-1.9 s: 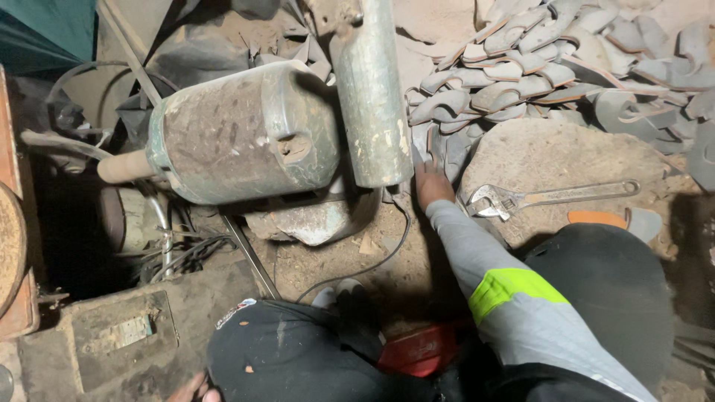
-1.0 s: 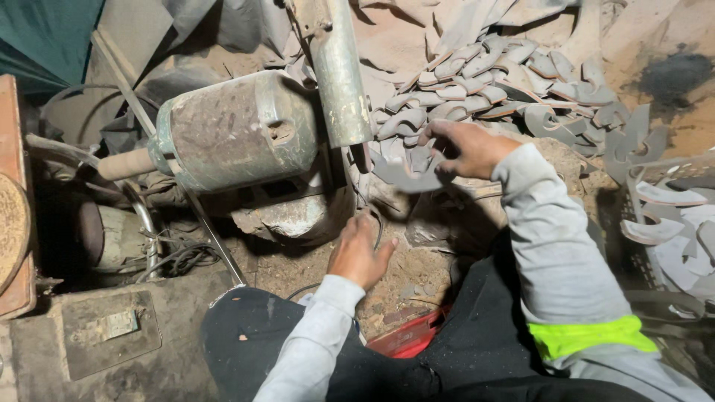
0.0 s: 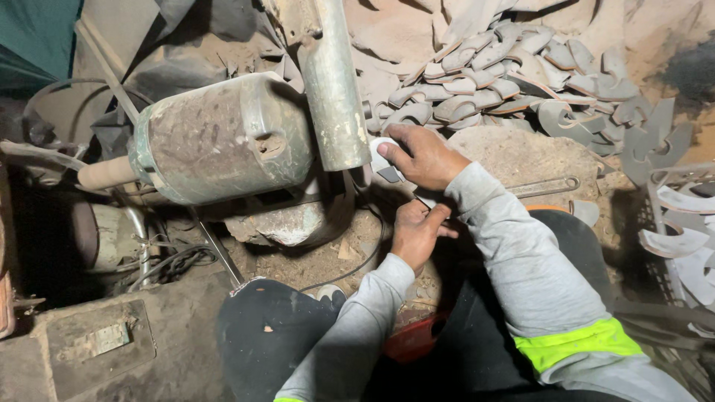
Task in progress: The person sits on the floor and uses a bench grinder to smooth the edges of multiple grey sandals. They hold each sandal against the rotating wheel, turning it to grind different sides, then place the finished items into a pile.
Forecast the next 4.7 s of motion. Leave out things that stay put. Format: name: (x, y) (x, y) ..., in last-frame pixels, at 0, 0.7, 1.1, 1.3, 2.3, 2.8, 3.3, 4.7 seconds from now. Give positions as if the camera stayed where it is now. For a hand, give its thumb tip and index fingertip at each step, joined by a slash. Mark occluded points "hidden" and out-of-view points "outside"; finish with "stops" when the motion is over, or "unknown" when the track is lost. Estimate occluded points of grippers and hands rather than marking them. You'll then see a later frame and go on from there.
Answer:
grey curved sandal piece: (402, 179) (392, 169) (399, 177) (407, 185) (405, 179) (385, 158) (383, 150) (380, 139)
left hand: (447, 207)/(451, 210) (443, 205)/(447, 210) (414, 211)/(408, 207) (439, 207)/(443, 209) (429, 214)/(404, 191) (455, 200)/(464, 183) (463, 175)/(471, 162) (417, 196)/(403, 204)
right hand: (381, 148)/(388, 143) (379, 144)/(384, 135) (400, 153)/(389, 152) (384, 148)/(387, 145) (397, 154)/(409, 159) (392, 155)/(402, 153) (390, 153)/(403, 143) (382, 147)/(392, 139)

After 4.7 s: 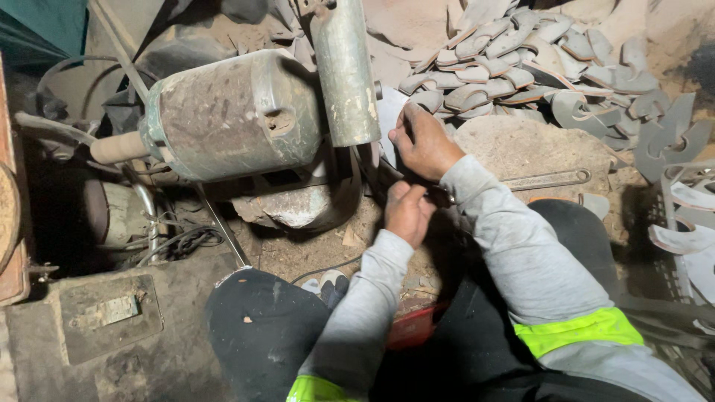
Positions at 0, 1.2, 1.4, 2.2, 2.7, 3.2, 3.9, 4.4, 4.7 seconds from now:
grey curved sandal piece: (390, 125) (421, 157) (404, 159) (396, 153) (415, 177) (399, 154) (402, 151) (417, 158) (412, 168)
left hand: (424, 185)/(410, 192) (421, 201)/(426, 199) (415, 197)/(423, 202) (395, 189)/(406, 197) (467, 211)/(470, 215) (466, 193)/(469, 205) (461, 187)/(465, 191) (419, 200)/(393, 164) (434, 195)/(437, 187)
right hand: (391, 133)/(402, 125) (419, 154)/(420, 145) (398, 146)/(398, 143) (392, 135)/(394, 130) (406, 168)/(411, 168) (401, 152)/(401, 141) (399, 133)/(400, 129) (414, 144)/(416, 134) (404, 139)/(407, 143)

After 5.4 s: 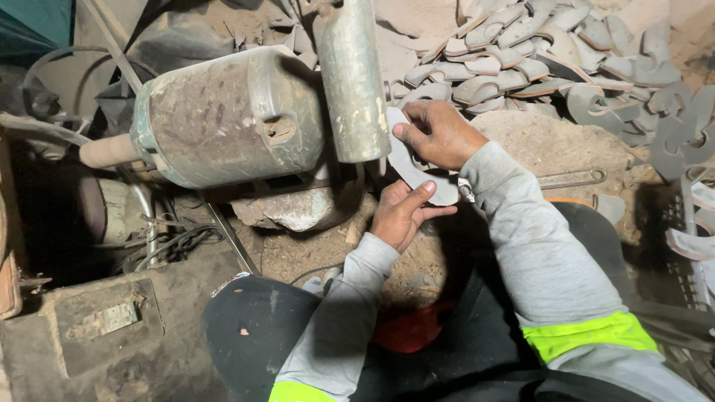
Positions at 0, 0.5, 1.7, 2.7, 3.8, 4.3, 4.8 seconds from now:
grey curved sandal piece: (411, 168) (406, 151) (408, 179) (405, 148) (389, 133) (390, 150) (396, 181)
left hand: (428, 184)/(441, 177) (422, 167)/(435, 162) (393, 215)/(393, 200) (422, 184)/(402, 165) (401, 175)/(396, 158) (400, 185)/(395, 170) (417, 224)/(394, 192)
right hand: (396, 130)/(405, 130) (393, 111)/(406, 117) (444, 164)/(433, 147) (409, 147)/(417, 150) (396, 151)/(399, 133) (394, 159)/(400, 146) (408, 202)/(412, 191)

